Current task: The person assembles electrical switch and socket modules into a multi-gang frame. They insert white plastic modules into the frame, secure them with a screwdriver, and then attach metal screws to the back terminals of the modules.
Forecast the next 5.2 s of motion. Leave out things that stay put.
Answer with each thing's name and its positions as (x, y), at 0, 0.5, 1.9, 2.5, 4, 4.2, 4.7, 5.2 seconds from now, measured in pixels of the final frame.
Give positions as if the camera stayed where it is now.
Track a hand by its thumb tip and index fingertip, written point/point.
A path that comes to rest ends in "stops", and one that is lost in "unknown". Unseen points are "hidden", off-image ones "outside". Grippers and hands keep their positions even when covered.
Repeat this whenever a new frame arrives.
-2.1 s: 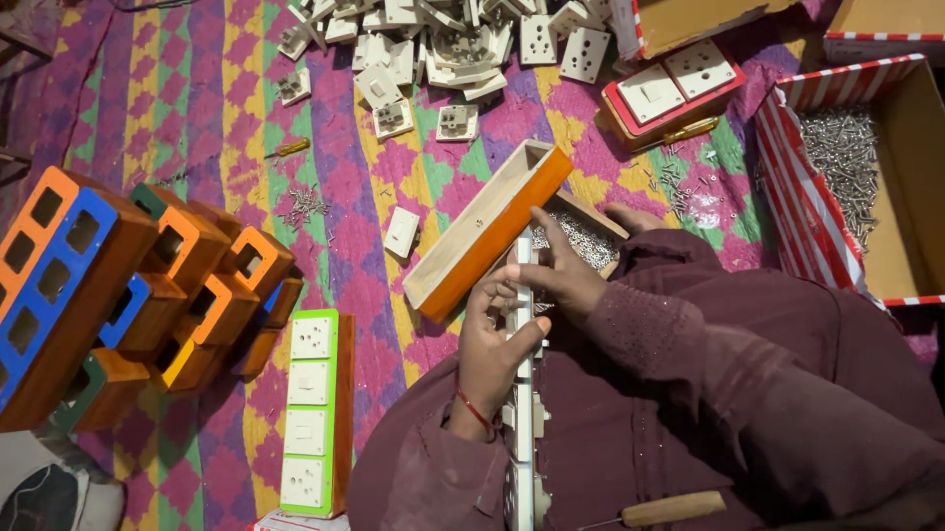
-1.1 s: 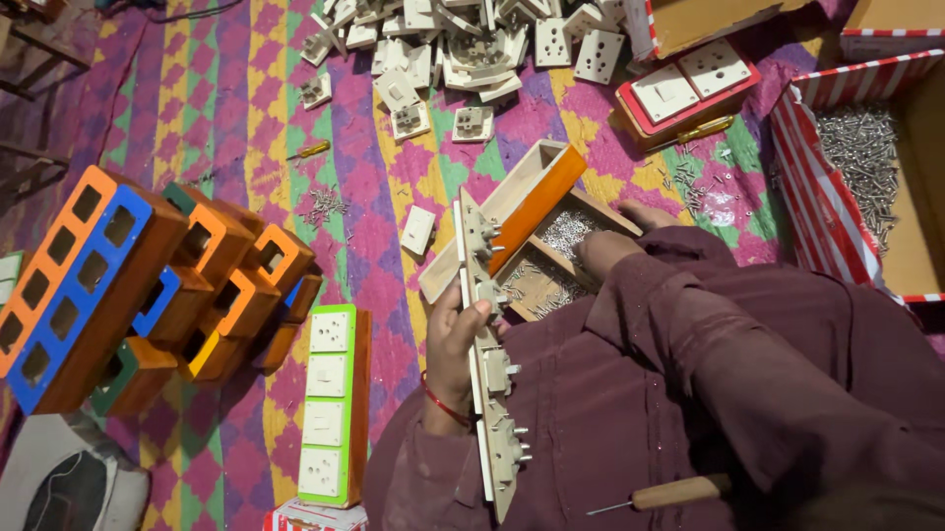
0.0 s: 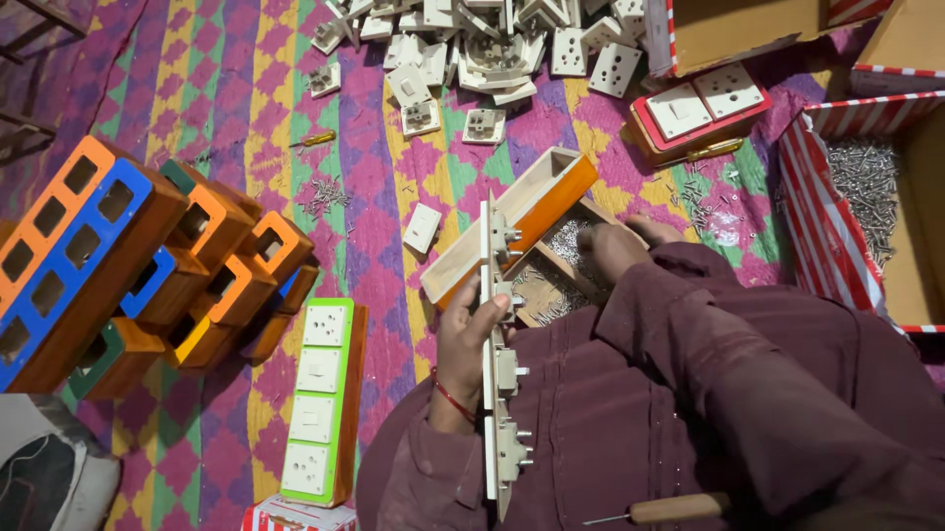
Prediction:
white switch and socket panel: (496, 354) (503, 350) (506, 349) (506, 349) (504, 349) (505, 349) (515, 351) (509, 337)
left hand: (500, 298)/(492, 267) (508, 296)/(508, 268) (510, 294)/(511, 269) (512, 294)/(513, 268) (511, 294)/(511, 269) (512, 295)/(511, 269) (529, 309)/(506, 260) (513, 295)/(492, 263)
right hand: (580, 254)/(578, 252) (527, 272)/(529, 267) (527, 268)/(521, 264) (522, 275)/(518, 267) (530, 283)/(523, 280) (538, 271)/(532, 268) (582, 276)/(587, 272) (562, 248)/(559, 238)

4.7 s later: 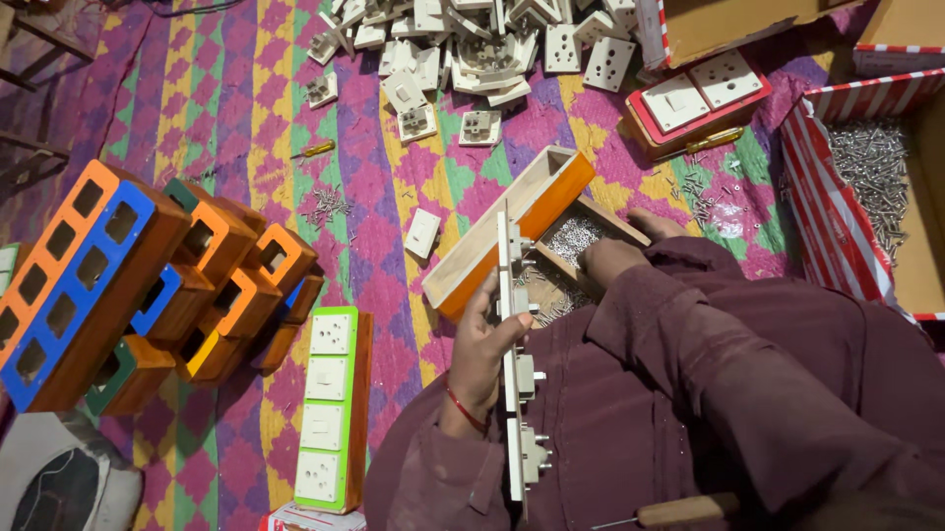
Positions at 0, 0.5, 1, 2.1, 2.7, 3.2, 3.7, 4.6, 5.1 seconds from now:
white switch and socket panel: (515, 358) (508, 345) (511, 347) (513, 348) (515, 349) (517, 348) (517, 348) (545, 332) (523, 304)
left hand: (527, 316)/(503, 267) (511, 303)/(488, 271) (513, 305)/(493, 272) (517, 307)/(497, 272) (519, 309)/(499, 274) (521, 308)/(501, 274) (523, 307)/(502, 272) (566, 338)/(537, 271) (535, 327)/(519, 271)
right hand: (585, 277)/(590, 272) (561, 251)/(558, 241) (518, 278)/(511, 271) (516, 280)/(512, 268) (516, 273)/(513, 269) (536, 283)/(521, 265) (548, 286)/(521, 262) (545, 233)/(565, 196) (584, 195)/(569, 193)

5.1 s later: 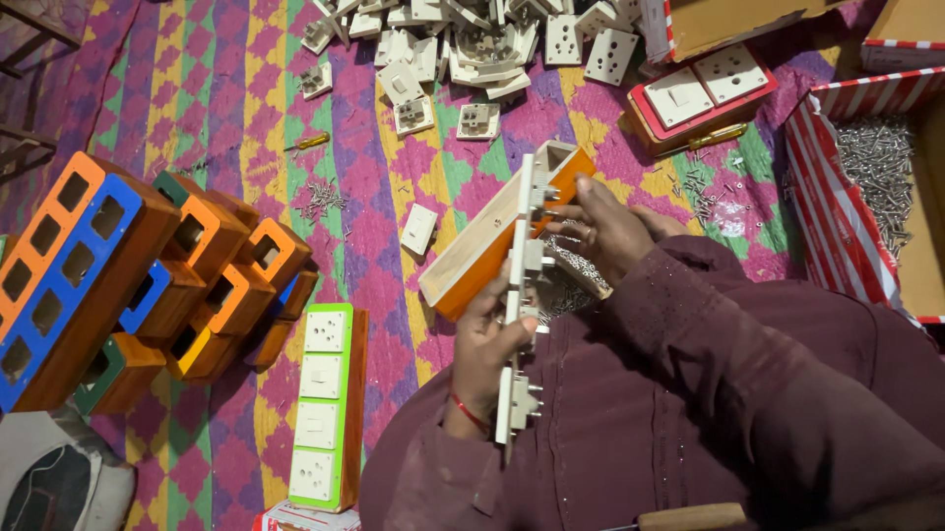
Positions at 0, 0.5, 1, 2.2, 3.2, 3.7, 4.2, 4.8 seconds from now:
white switch and socket panel: (520, 299) (502, 291) (502, 289) (503, 293) stops
left hand: (532, 323)/(515, 266) (513, 310)/(491, 273) (516, 309)/(494, 270) stops
right hand: (581, 188)/(566, 186) (583, 270)/(587, 270) (575, 249)/(575, 243) (522, 275)/(517, 266) (522, 281)/(514, 253) (545, 274)/(517, 254) (522, 283)/(515, 267) (522, 276)/(521, 265)

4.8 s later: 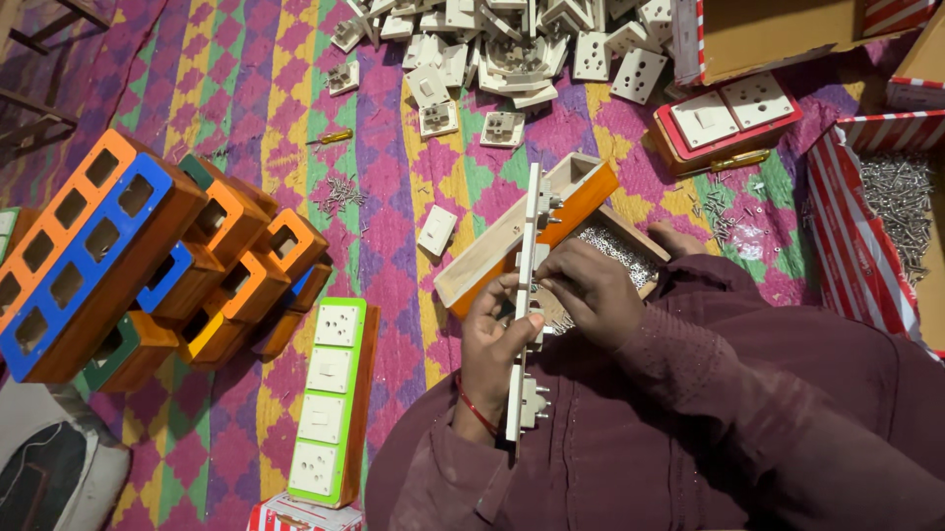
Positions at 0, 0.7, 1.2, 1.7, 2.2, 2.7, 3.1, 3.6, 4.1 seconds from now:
right hand: (545, 283)/(545, 273) (541, 290)/(541, 275) (543, 290)/(540, 266) (547, 288)/(544, 271) (567, 280)/(546, 265) (572, 283)/(543, 264) (569, 285)/(544, 266) (564, 285)/(545, 265) (546, 293)/(548, 277)

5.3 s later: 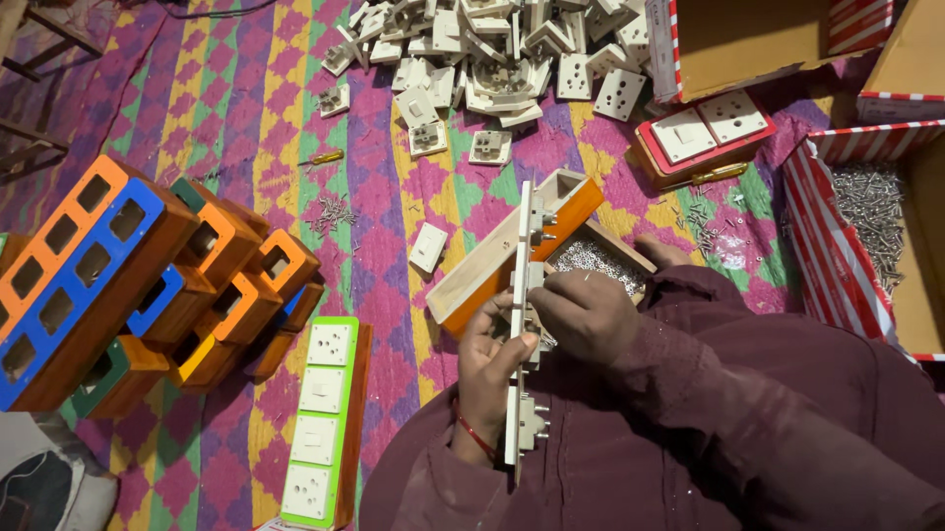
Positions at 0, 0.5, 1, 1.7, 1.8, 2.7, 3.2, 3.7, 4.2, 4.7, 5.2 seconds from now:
white switch and socket panel: (523, 323) (526, 324) (525, 322) (522, 321) (520, 324) (526, 329) (492, 325) (505, 332) (526, 312) stops
left hand: (529, 337)/(518, 299) (533, 339)/(522, 299) (531, 337)/(520, 297) (527, 336)/(517, 300) (527, 336)/(516, 299) (540, 338)/(516, 283) (491, 320)/(499, 270) (499, 324)/(513, 255) (518, 306)/(527, 252) (510, 310)/(520, 258) (514, 313)/(522, 260)
right hand: (541, 310)/(535, 292) (535, 307)/(537, 294) (552, 312)/(538, 290) (551, 300)/(534, 285) (553, 297)/(535, 283) (539, 265)/(552, 229) (568, 290)/(578, 269) (592, 294)/(587, 282) (546, 256)/(539, 256) (542, 258)/(538, 261) (541, 263)/(539, 261)

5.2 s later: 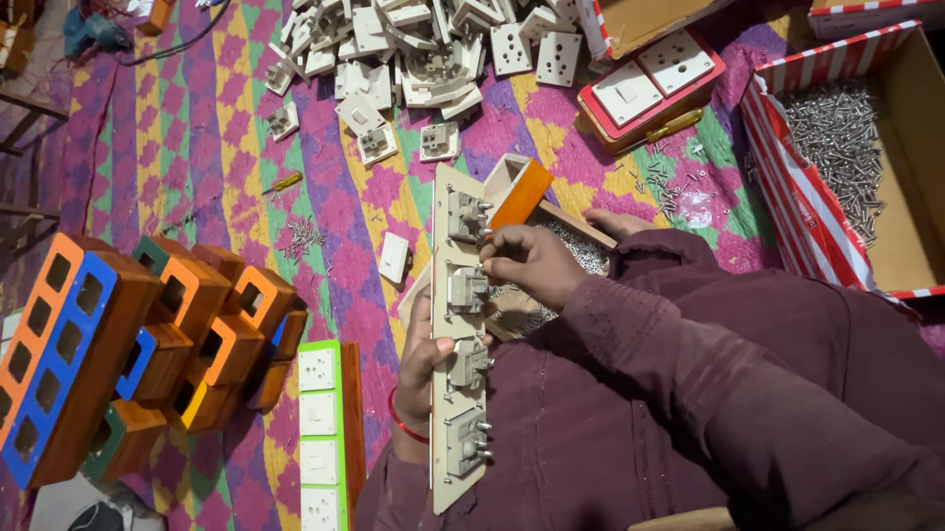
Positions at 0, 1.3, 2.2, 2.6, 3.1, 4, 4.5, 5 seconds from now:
white switch and socket panel: (459, 333) (453, 332) (482, 326) (479, 305) (451, 306) stops
left hand: (445, 337)/(455, 275) (439, 338)/(450, 278) (483, 333)/(490, 278) (483, 335)/(496, 292) (449, 323)/(462, 290) (436, 314)/(458, 292) stops
right hand: (488, 267)/(486, 265) (493, 277)/(489, 267) (481, 246)/(526, 187) (509, 219)/(533, 181) (549, 281)/(553, 274) (490, 277)/(488, 271) (480, 293)/(481, 289) (479, 296)/(480, 291)

